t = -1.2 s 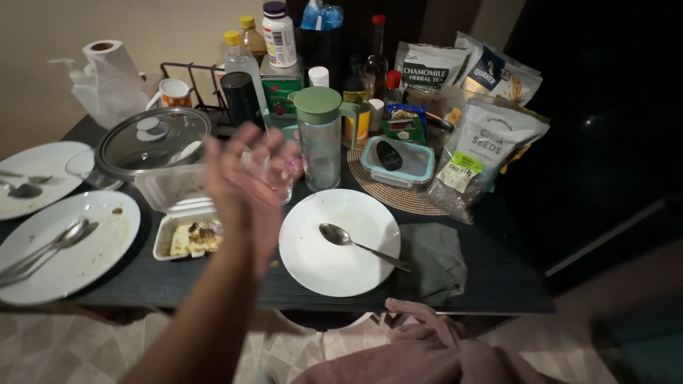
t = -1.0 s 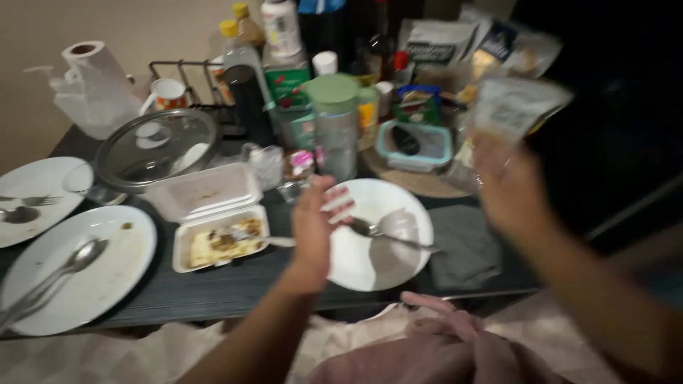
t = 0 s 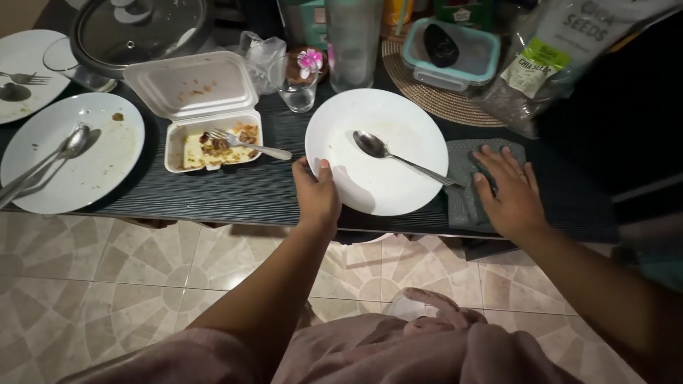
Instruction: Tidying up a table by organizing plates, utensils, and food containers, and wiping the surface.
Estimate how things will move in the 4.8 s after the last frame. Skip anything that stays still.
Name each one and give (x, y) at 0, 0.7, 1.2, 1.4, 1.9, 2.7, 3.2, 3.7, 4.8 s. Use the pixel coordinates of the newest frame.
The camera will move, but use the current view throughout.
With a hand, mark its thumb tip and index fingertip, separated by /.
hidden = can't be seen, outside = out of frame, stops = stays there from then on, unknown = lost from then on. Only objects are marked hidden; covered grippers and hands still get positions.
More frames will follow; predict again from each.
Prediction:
white plate with spoon: (376, 151) (337, 124) (186, 89) (156, 82) (153, 74) (169, 69) (215, 88) (274, 90) (356, 140)
gray cleaning cloth: (482, 183) (425, 178) (349, 157) (351, 170) (334, 186) (368, 149) (375, 151) (385, 150) (520, 189)
left hand: (323, 162)/(316, 161) (256, 161)/(252, 147) (118, 131)/(132, 118) (95, 123)/(109, 113) (89, 113)/(105, 102) (95, 106)/(112, 98) (136, 119)/(151, 109) (191, 122)/(198, 113) (275, 168)/(276, 152)
right hand: (476, 178)/(476, 156) (385, 190)/(395, 150) (332, 169)/(332, 135) (347, 205)/(326, 166) (323, 209)/(309, 174) (347, 159)/(354, 128) (365, 173)/(359, 134) (364, 166)/(366, 126) (501, 193)/(508, 161)

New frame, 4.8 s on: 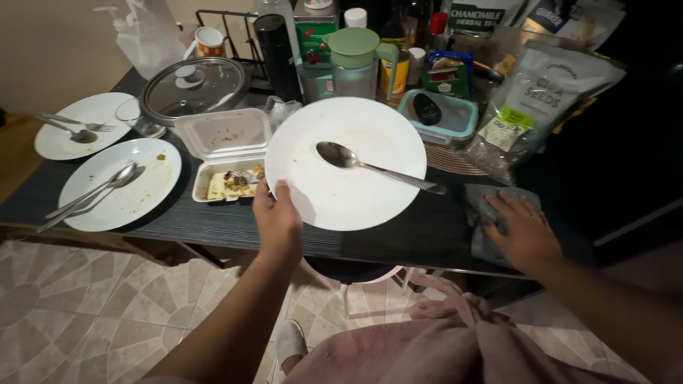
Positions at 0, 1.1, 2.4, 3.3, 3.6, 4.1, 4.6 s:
white plate with spoon: (346, 163) (436, 201) (415, 207) stops
gray cleaning cloth: (502, 222) (600, 206) (307, 211) (307, 218) stops
white clamshell takeout box: (226, 157) (226, 157) (226, 157) (133, 141) (158, 147) (180, 153) (201, 159)
silver fork: (245, 180) (245, 180) (245, 180) (241, 177) (243, 173) (386, 180) (426, 206)
left hand: (280, 182)/(284, 173) (385, 197)/(380, 192) (145, 116)/(143, 112) (143, 166)/(153, 170) (159, 161)/(172, 167) (153, 155)/(167, 159) (147, 108)/(154, 113)
right hand: (485, 225)/(491, 197) (619, 196)/(622, 183) (292, 195)/(297, 182) (249, 179)/(258, 179) (261, 174)/(265, 174) (403, 199)/(404, 201) (448, 230)/(458, 224)

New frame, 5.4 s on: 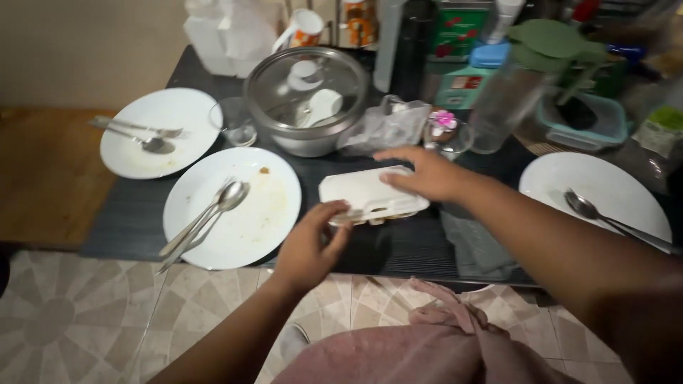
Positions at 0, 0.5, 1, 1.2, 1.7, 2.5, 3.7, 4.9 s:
gray cleaning cloth: (477, 243) (477, 243) (477, 243) (477, 243) (477, 243) (477, 243) (345, 231) (384, 233)
white clamshell takeout box: (374, 195) (370, 210) (366, 214) (367, 212) (383, 209) (600, 215) hidden (552, 219)
large white plate with spoon and fork: (233, 207) (233, 207) (233, 207) (233, 207) (233, 207) (233, 207) (233, 207) (227, 220)
left hand: (349, 223)/(346, 205) (356, 240)/(360, 245) (357, 233)/(355, 235) (356, 232)/(353, 231) (360, 224)/(359, 219) (350, 194)/(347, 192) (108, 263)/(117, 276) (186, 254)/(192, 269)
right hand: (386, 174)/(380, 157) (379, 221)/(381, 191) (378, 230)/(391, 196) (378, 230)/(392, 196) (402, 228)/(420, 201) (621, 240)/(667, 224) (315, 244)/(305, 215) (349, 250)/(340, 220)

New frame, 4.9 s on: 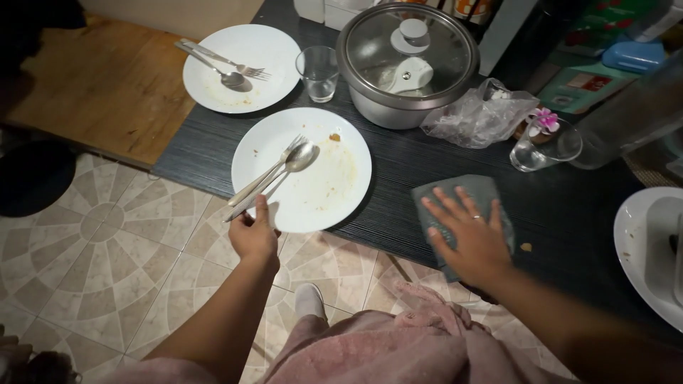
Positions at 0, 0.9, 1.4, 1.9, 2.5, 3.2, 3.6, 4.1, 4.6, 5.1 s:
gray cleaning cloth: (463, 222) (273, 162) (210, 167) (187, 177) (166, 158) (504, 238) (499, 251) (491, 232) (517, 229) (475, 125)
large white plate with spoon and fork: (301, 170) (46, 130) (39, 149) outside (12, 172) (305, 172) (339, 181) (344, 182) (364, 193) (364, 193)
left hand: (260, 196)/(260, 212) outside outside outside outside (234, 180)/(245, 185) (282, 183)/(287, 193) (286, 189)/(286, 215) (232, 192)/(236, 228) (139, 94)/(155, 118)
right hand: (431, 232)/(427, 198) (272, 190)/(258, 158) (223, 194)/(209, 161) (195, 205)/(182, 171) (163, 188)/(144, 161) (476, 240)/(487, 205) (466, 249)/(476, 214) (455, 226)/(468, 193) (497, 222)/(510, 201) (503, 135)/(524, 125)

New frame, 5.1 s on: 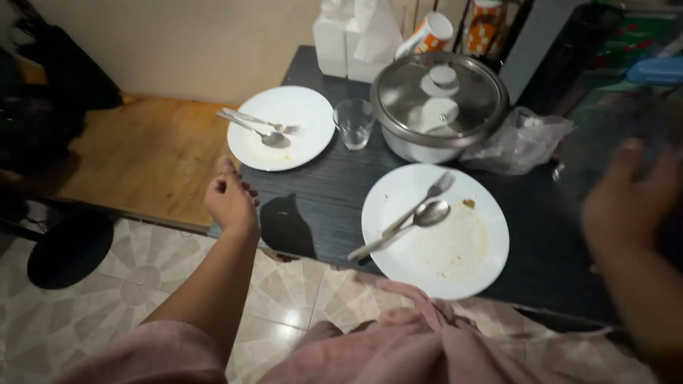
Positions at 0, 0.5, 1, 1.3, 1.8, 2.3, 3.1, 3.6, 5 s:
gray cleaning cloth: (630, 144) (331, 151) (267, 184) (272, 143) (288, 122) (282, 158) (300, 99) (268, 175) (318, 195)
smaller white plate with spoon and fork: (282, 128) (279, 136) (260, 139) (209, 128) (179, 130) (204, 126) (190, 128) (222, 118) (309, 114)
left hand: (221, 160)/(234, 181) (190, 119)/(213, 134) (182, 119)/(202, 127) (121, 114)/(147, 116) (84, 118)/(112, 121) (111, 113)/(138, 115) (92, 116)/(120, 118) (133, 106)/(159, 107) (233, 95)/(248, 104)
right hand: (624, 147)/(637, 134) (332, 139)/(342, 129) (250, 207)/(258, 181) (257, 150)/(262, 125) (268, 123)/(281, 103) (266, 168)/(277, 147) (281, 97)/(295, 80) (251, 191)/(261, 164) (301, 211)/(313, 184)

